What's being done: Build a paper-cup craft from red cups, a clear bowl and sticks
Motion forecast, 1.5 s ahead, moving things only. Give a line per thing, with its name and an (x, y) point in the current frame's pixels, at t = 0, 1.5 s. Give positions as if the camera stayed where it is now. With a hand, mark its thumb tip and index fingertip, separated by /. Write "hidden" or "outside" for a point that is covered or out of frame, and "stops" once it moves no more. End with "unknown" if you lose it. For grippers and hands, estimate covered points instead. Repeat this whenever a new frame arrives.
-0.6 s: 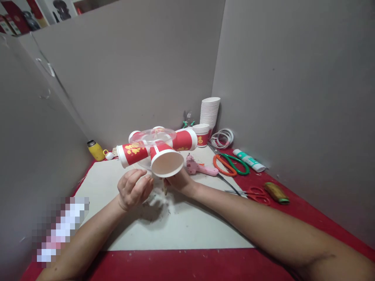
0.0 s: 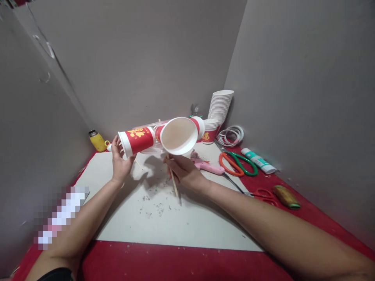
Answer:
red paper-cup wheel with clear plastic lid: (161, 136) (151, 146)
thick wooden stick: (173, 180) (167, 162)
left hand: (137, 151)/(119, 136) (141, 153)/(137, 145)

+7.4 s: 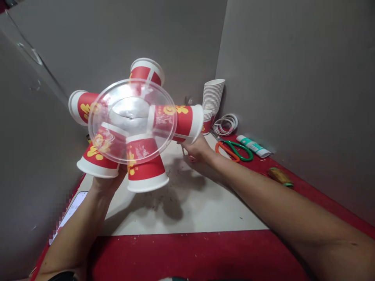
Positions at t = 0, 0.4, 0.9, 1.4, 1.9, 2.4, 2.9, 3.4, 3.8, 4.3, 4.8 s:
red paper-cup wheel with clear plastic lid: (134, 123) (145, 151) (167, 176) stops
thick wooden stick: hidden (199, 107) (206, 112) (203, 107) (183, 126) (177, 132) (175, 135) (175, 136) (178, 139) (178, 147) (176, 139)
left hand: (111, 147)/(121, 130) (133, 170)/(133, 153) (153, 189)/(164, 181) (141, 201)/(165, 184) (165, 189)/(170, 178) (166, 190)/(171, 179) stops

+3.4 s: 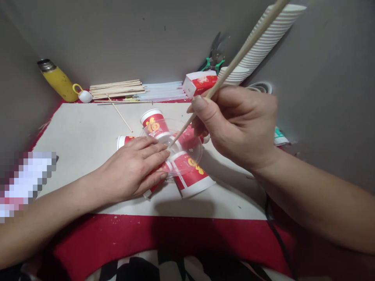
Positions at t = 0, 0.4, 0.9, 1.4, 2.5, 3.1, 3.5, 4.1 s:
thick wooden stick: (220, 83) (232, 89) (227, 108) (226, 90) (211, 88) (198, 84) (206, 85) (207, 85)
right hand: (193, 99)/(197, 124) (207, 97)/(204, 128) (186, 121)/(181, 131) (199, 103)/(198, 123) (189, 106)/(192, 124) (174, 122)/(178, 133) (178, 120)/(183, 130) (177, 115)/(183, 127)

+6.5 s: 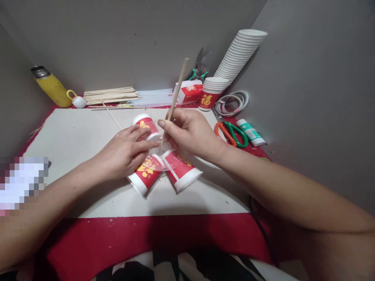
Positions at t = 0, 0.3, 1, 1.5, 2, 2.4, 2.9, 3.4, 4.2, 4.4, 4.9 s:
thick wooden stick: (173, 104) (171, 104) (184, 110) (172, 110) (171, 108) (170, 109) (177, 113) (166, 112) (164, 112) (166, 112) (195, 130)
left hand: (145, 151)/(159, 145) (145, 151)/(158, 145) (145, 152)/(159, 141) (145, 152)/(158, 140) (145, 152)/(157, 141) (146, 150)/(156, 136) (132, 124)/(136, 124) (136, 130)/(139, 130) (136, 132)/(139, 132) (135, 131)/(138, 130) (127, 123)/(128, 125)
right hand: (155, 123)/(165, 131) (155, 122)/(164, 130) (162, 128)/(167, 138) (158, 128)/(163, 136) (158, 128)/(162, 136) (155, 131)/(160, 136) (163, 127)/(163, 136) (155, 126)/(159, 133) (153, 131)/(157, 135) (154, 134)/(155, 130) (163, 134)/(168, 144)

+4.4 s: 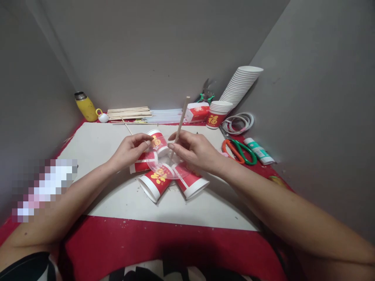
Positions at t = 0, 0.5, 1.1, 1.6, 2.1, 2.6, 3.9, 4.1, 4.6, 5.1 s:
thick wooden stick: (179, 129) (204, 145) (191, 132) (183, 130) (185, 130) (184, 128) (179, 126) (179, 126) (175, 128) (167, 142)
left hand: (153, 143)/(154, 142) (146, 136)/(146, 138) (148, 139)/(148, 140) (152, 143)/(151, 142) (165, 165)/(171, 156) (167, 169)/(171, 165) (165, 167)/(171, 165) (164, 167)/(171, 165) (164, 168)/(171, 169) (164, 170)/(172, 169)
right hand: (169, 146)/(169, 143) (177, 146)/(180, 155) (176, 143)/(177, 151) (172, 141)/(177, 149) (173, 141)/(176, 149) (172, 139)/(178, 149) (169, 133)/(175, 146) (169, 133)/(175, 146) (167, 137)/(173, 148) (164, 147)/(171, 155)

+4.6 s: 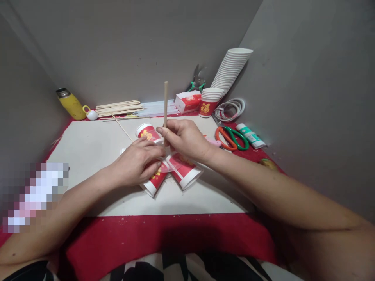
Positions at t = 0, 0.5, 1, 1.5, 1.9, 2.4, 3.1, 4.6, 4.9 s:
red paper-cup wheel with clear plastic lid: (162, 158) (162, 158) (162, 158) (159, 157) (160, 155) (161, 156) (162, 155) (162, 167) (163, 167)
thick wooden stick: (165, 119) (158, 135) (170, 123) (168, 120) (171, 122) (181, 130) (198, 137) (201, 162) (200, 162)
left hand: (158, 162)/(165, 162) (158, 164)/(166, 162) (136, 128)/(140, 130) (131, 131)/(132, 130) (130, 133)/(132, 133) (131, 134)/(132, 135) (131, 134)/(132, 136) (116, 115)/(114, 116) (114, 112)/(115, 116)
right hand: (158, 129)/(165, 141) (155, 140)/(164, 147) (161, 133)/(166, 142) (159, 131)/(166, 140) (161, 139)/(164, 142) (175, 141)/(172, 128) (171, 134)/(170, 133) (179, 146)/(178, 148) (180, 145)/(178, 148)

